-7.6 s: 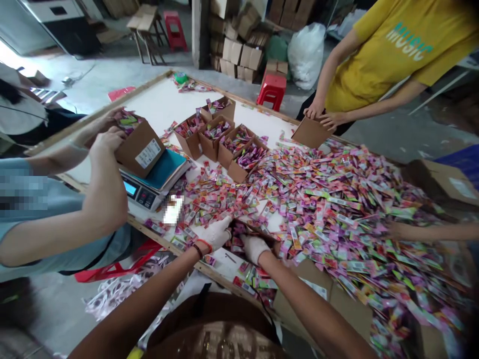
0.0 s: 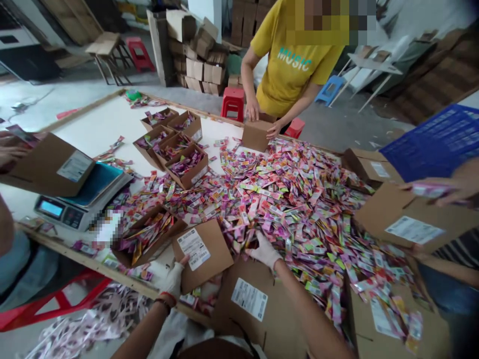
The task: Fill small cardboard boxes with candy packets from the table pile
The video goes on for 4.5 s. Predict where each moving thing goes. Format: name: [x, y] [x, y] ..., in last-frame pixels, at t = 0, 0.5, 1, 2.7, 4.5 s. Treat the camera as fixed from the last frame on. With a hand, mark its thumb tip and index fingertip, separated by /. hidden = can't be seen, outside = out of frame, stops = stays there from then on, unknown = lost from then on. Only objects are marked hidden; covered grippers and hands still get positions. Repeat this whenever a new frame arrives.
small cardboard box with white label: [202, 254] [208, 247] [206, 249] [218, 251] [205, 257]
handful of colorful candy packets: hidden [246, 232] [242, 219] hidden hidden
left hand: [189, 256]/[188, 256] [195, 246]/[194, 247] [191, 250]/[194, 252] unknown
right hand: [252, 245]/[257, 232] [250, 238]/[246, 226] [239, 222]/[242, 216] [249, 238]/[248, 224] [236, 246]/[233, 241]

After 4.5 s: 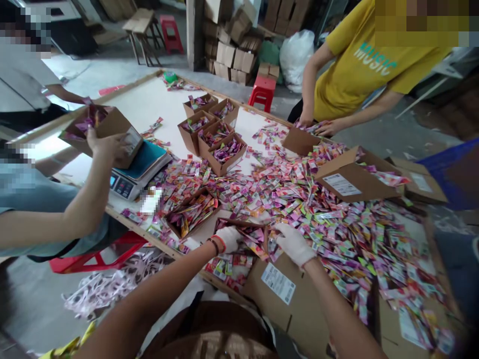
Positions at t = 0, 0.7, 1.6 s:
left hand: [238, 243]/[240, 243] [228, 245]/[228, 243] [221, 237]/[223, 224]
right hand: [275, 235]/[270, 230] [286, 224]/[277, 219] [264, 236]/[265, 227]

